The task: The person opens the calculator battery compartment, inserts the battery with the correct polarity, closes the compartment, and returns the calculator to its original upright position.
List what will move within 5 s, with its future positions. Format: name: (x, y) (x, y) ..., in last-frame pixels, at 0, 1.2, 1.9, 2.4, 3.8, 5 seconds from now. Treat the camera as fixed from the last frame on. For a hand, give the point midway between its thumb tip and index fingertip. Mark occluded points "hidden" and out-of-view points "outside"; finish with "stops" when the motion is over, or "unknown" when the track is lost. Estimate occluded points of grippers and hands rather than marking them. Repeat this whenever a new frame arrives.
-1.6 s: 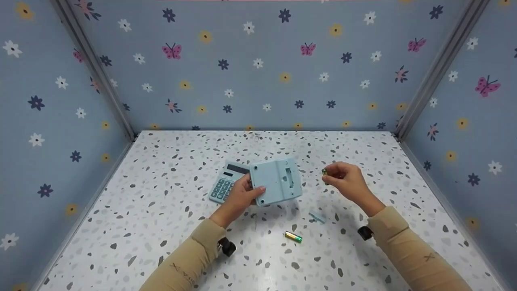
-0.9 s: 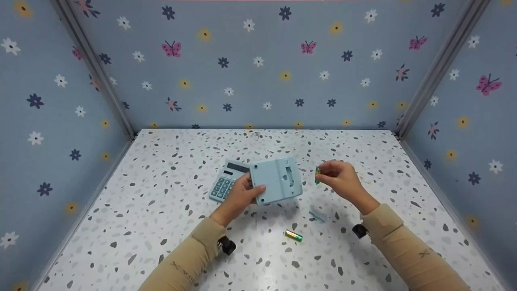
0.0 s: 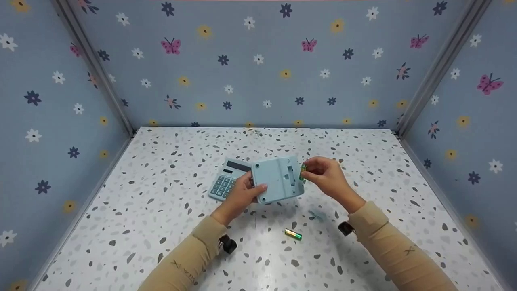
green and gold battery: (303, 172) (297, 177) stops

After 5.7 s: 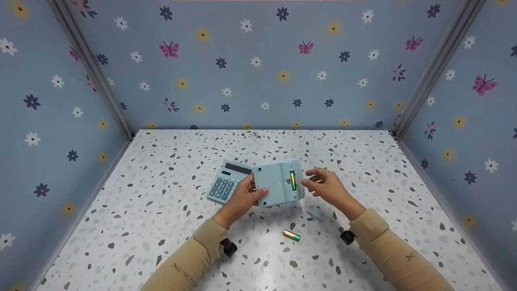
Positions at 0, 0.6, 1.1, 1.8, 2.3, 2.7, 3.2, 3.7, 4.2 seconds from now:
right hand: (297, 174) (302, 184) (305, 192) (307, 205) (307, 209) stops

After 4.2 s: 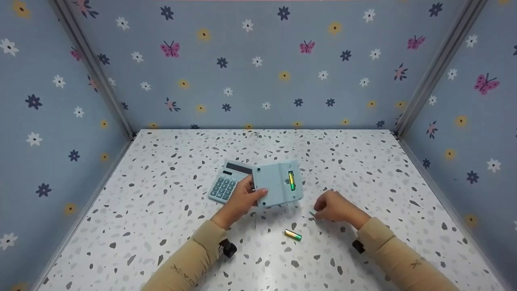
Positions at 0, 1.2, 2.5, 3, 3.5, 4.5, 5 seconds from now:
light blue battery cover: (313, 214) (317, 187) (306, 183) (301, 183) (297, 182) stops
right hand: (309, 211) (308, 183) (298, 177) (293, 177) (290, 175) (290, 176) (294, 171)

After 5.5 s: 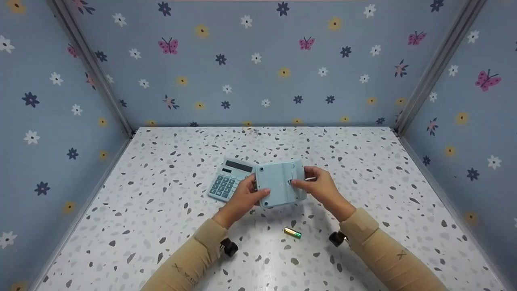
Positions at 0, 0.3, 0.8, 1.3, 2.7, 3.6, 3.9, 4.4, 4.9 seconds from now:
light blue calculator: (280, 184) (281, 183) (281, 183) (281, 182) (282, 186) (294, 189) stops
left hand: (264, 178) (265, 178) (264, 177) (265, 177) (270, 183) (277, 192) (280, 194) (278, 193) (276, 190)
right hand: (289, 171) (290, 172) (291, 172) (290, 171) (295, 167) (299, 172) (301, 174) (302, 171) (305, 169)

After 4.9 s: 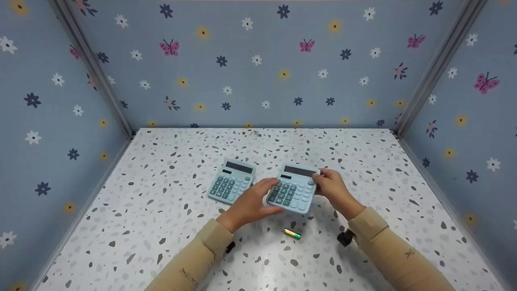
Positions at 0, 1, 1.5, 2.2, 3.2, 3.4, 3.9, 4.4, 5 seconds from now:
light blue calculator: (293, 188) (292, 186) (289, 180) (290, 166) (299, 164) (300, 165) (302, 173) stops
left hand: (276, 192) (272, 190) (271, 185) (273, 172) (285, 172) (286, 176) (286, 183) (286, 185) (285, 177)
right hand: (305, 171) (302, 165) (302, 160) (304, 150) (311, 148) (311, 151) (312, 158) (313, 160) (314, 154)

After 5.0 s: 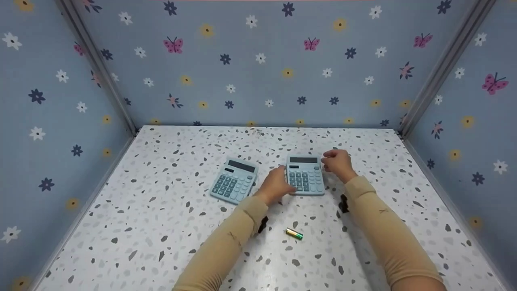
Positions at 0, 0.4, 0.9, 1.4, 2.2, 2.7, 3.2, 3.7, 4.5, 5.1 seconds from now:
light blue calculator: (235, 180) (235, 180) (235, 180) (235, 180) (235, 180) (235, 180) (235, 180) (235, 181) (236, 178) (241, 171)
left hand: (288, 177) (281, 167) (268, 163) (246, 161) (216, 165) (211, 172) (212, 180) (213, 186) (212, 181) (217, 173)
right hand: (317, 154) (316, 148) (304, 146) (289, 149) (264, 161) (256, 167) (252, 169) (250, 169) (248, 167) (256, 157)

